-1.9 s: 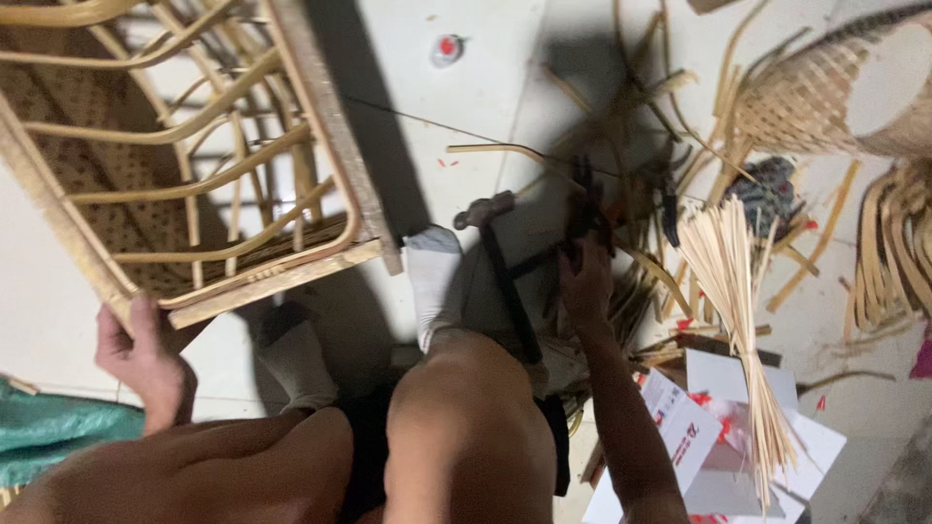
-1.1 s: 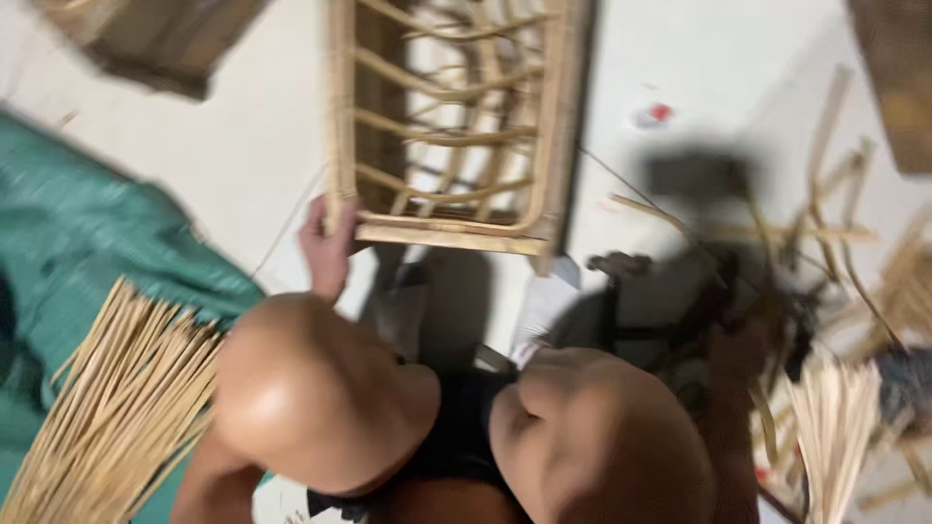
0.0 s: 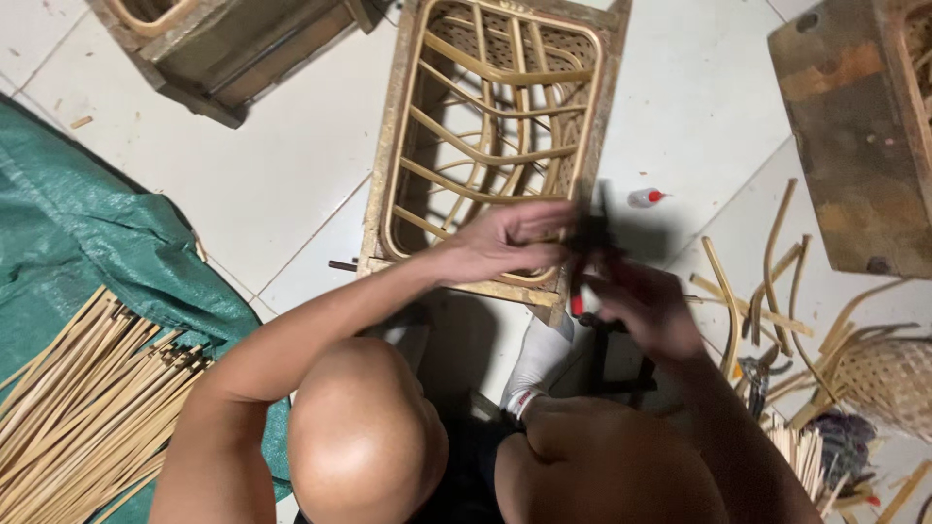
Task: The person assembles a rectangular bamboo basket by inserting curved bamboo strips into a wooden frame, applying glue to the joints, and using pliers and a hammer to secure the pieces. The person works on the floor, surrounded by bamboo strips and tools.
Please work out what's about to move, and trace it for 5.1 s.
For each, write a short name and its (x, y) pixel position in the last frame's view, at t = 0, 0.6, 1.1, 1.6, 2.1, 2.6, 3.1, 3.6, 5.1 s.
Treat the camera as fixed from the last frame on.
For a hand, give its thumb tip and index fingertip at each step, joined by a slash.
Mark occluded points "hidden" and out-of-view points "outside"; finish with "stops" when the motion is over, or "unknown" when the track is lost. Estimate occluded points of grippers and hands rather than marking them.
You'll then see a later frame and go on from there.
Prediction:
wooden frame with bamboo basket: (492, 146) (492, 146) (495, 98) (479, 83) (473, 73) (480, 78) (485, 79) (489, 82) (502, 109)
red-handled pliers: (591, 255) (459, 190) (417, 199) (406, 187) (403, 160) (390, 168) (374, 169) outside outside
left hand: (558, 254)/(579, 201) (400, 252)/(392, 276) (437, 247)/(444, 281) (429, 231)/(441, 248) (422, 246)/(433, 261) (406, 210)/(372, 183) (410, 210)/(375, 182) (383, 62)/(378, 49) outside
right hand: (599, 284)/(588, 267) (508, 234)/(484, 214) (477, 220)/(487, 214) (472, 207)/(488, 198) (470, 193)/(488, 196) (456, 202)/(482, 200) (450, 204)/(472, 212) (531, 73)/(509, 91) (490, 26)/(480, 46)

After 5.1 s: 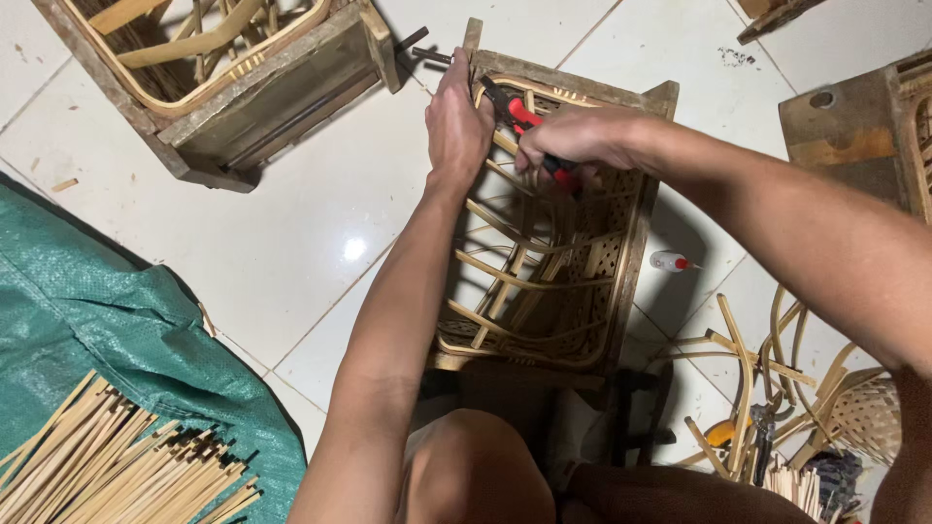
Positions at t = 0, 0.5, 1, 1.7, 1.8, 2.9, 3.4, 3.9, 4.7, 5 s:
wooden frame with bamboo basket: (542, 226) (541, 224) (518, 228) (539, 234) (528, 240) (528, 240) (511, 242) stops
red-handled pliers: (521, 122) (537, 133) (720, 195) (701, 356) (661, 359) (664, 326) stops
small glue bottle with red cap: (670, 262) (670, 262) (670, 262) (670, 262) (670, 262) (627, 175) (555, 120) (542, 113) (569, 117) (599, 122)
left hand: (482, 102)/(451, 47) (478, 98)/(453, 45) (526, 129)/(526, 90) (467, 240)/(479, 212) (437, 363)/(454, 329) (440, 211)/(398, 165) (450, 163)/(408, 137) (448, 167)/(404, 141) stops
right hand: (538, 165)/(519, 170) (541, 167)/(538, 185) (683, 219)/(653, 227) (665, 364)/(669, 374) (637, 370)/(647, 380) (615, 192)/(636, 162) (559, 144)/(567, 103) (552, 131)/(560, 100) (580, 135)/(587, 102) (602, 135)/(617, 108)

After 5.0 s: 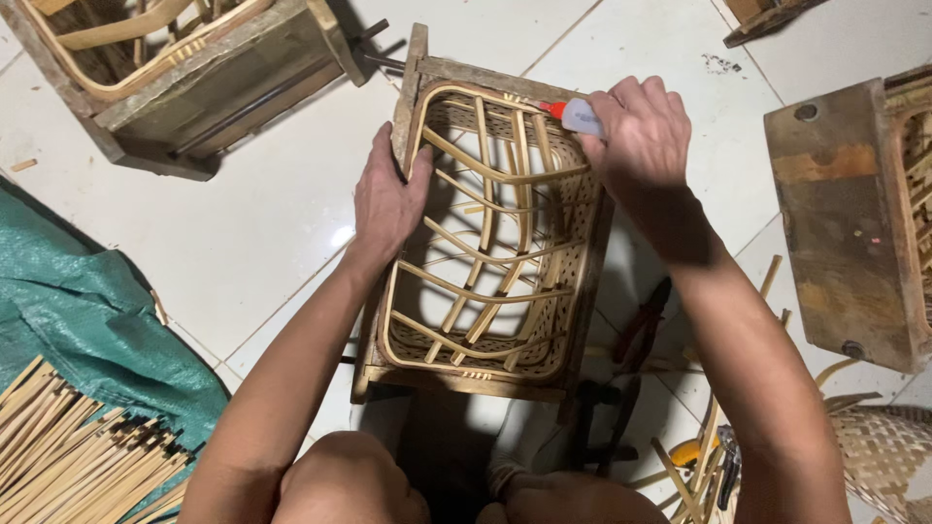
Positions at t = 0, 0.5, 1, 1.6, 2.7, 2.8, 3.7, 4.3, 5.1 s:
small glue bottle with red cap: (578, 116) (618, 132) (631, 132) (602, 129) (614, 230) (610, 255) (593, 297) (579, 342) (556, 408)
left hand: (426, 152)/(382, 122) (432, 152)/(386, 119) (431, 151)/(386, 117) (426, 152)/(381, 117) (441, 145)/(393, 112) (438, 146)/(393, 111) (433, 153)/(385, 117) (426, 156)/(377, 118) (395, 341)/(356, 288)
right hand: (581, 130)/(596, 102) (619, 149)/(635, 121) (640, 147)/(651, 121) (612, 139)/(621, 118) (621, 231)/(606, 234) (617, 249)/(603, 257) (599, 295)/(587, 309) (585, 341)/(574, 354) (556, 415)/(551, 419)

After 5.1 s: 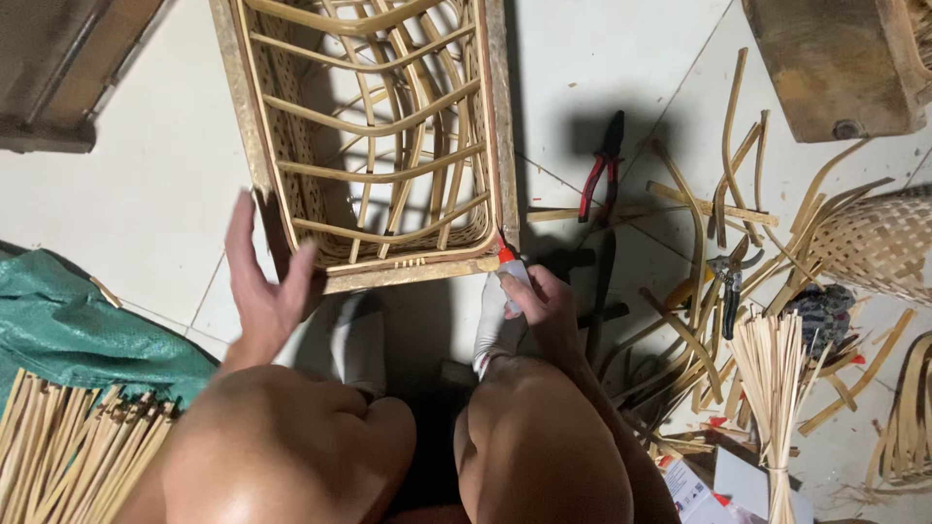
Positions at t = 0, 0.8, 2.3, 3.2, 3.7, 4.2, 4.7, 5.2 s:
wooden frame with bamboo basket: (371, 109) (378, 124) (386, 126) (375, 120) (376, 117) (385, 111) (392, 115) (382, 112)
small glue bottle with red cap: (514, 277) (532, 274) (468, 275) (405, 282) (391, 287) (378, 292) (282, 235) (271, 219)
left hand: (310, 247)/(243, 200) (342, 292)/(277, 242) (348, 298)/(275, 247) (348, 301)/(274, 248) (350, 303)/(278, 248) (352, 303)/(282, 249) (338, 292)/(287, 251) (339, 291)/(285, 252)
right hand: (510, 280)/(509, 287) (532, 295)/(542, 254) (471, 292)/(471, 260) (411, 293)/(407, 270) (400, 299)/(388, 274) (389, 305)/(383, 278) (308, 220)/(270, 218) (284, 213)/(265, 217)

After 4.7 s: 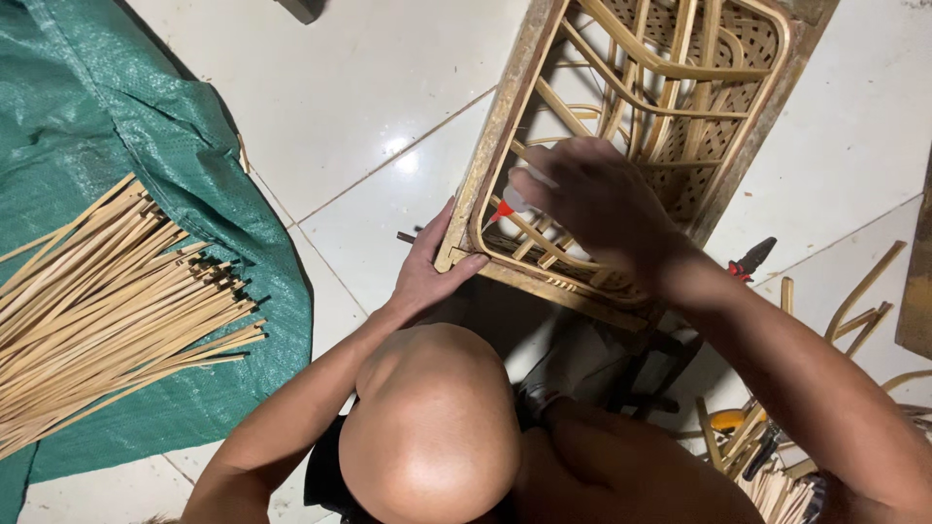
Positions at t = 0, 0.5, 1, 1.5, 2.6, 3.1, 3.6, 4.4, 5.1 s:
wooden frame with bamboo basket: (633, 138) (627, 130) (628, 128) (624, 128) (623, 124) (619, 130) (617, 123) (620, 125) (627, 127)
small glue bottle with red cap: (517, 198) (502, 176) (517, 146) (543, 91) (584, 2) outside outside outside outside
left hand: (481, 262)/(452, 200) (482, 261)/(451, 200) (482, 262)/(451, 200) (484, 260)/(453, 198) (486, 263)/(457, 198) (491, 261)/(462, 194) (495, 258)/(467, 190) (500, 256)/(473, 186) (507, 255)/(481, 187)
right hand: (546, 197)/(521, 178) (516, 176)/(501, 171) (524, 130)/(523, 121) (554, 68)/(546, 55) outside outside outside outside (762, 6)/outside

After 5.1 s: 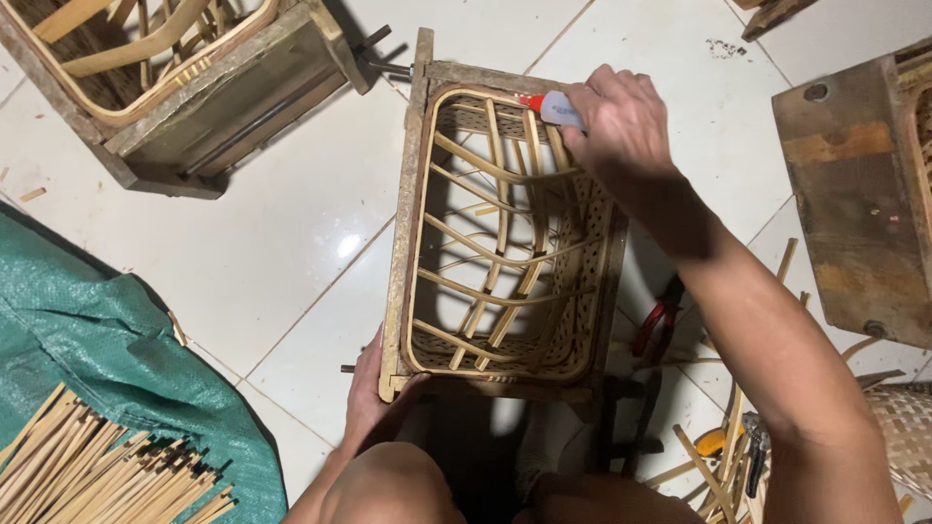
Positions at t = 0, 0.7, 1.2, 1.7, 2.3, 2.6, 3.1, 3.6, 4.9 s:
wooden frame with bamboo basket: (505, 233) (510, 235) (506, 236) (497, 234) (484, 232) (486, 231) stops
small glue bottle with red cap: (558, 108) (611, 118) (639, 121) (643, 221) (635, 218) (675, 163) (677, 124) (675, 192) (620, 271)
left hand: (427, 379)/(387, 320) (426, 379)/(391, 327) (423, 375)/(391, 327) (413, 369)/(389, 329) (401, 371)/(382, 333) stops
right hand: (574, 125)/(574, 92) (630, 127)/(629, 103) (654, 141)/(660, 113) (652, 222)/(638, 239) (643, 215)/(626, 226) (660, 175)/(687, 151) (684, 123)/(697, 105) (663, 203)/(659, 219) (628, 271)/(617, 282)

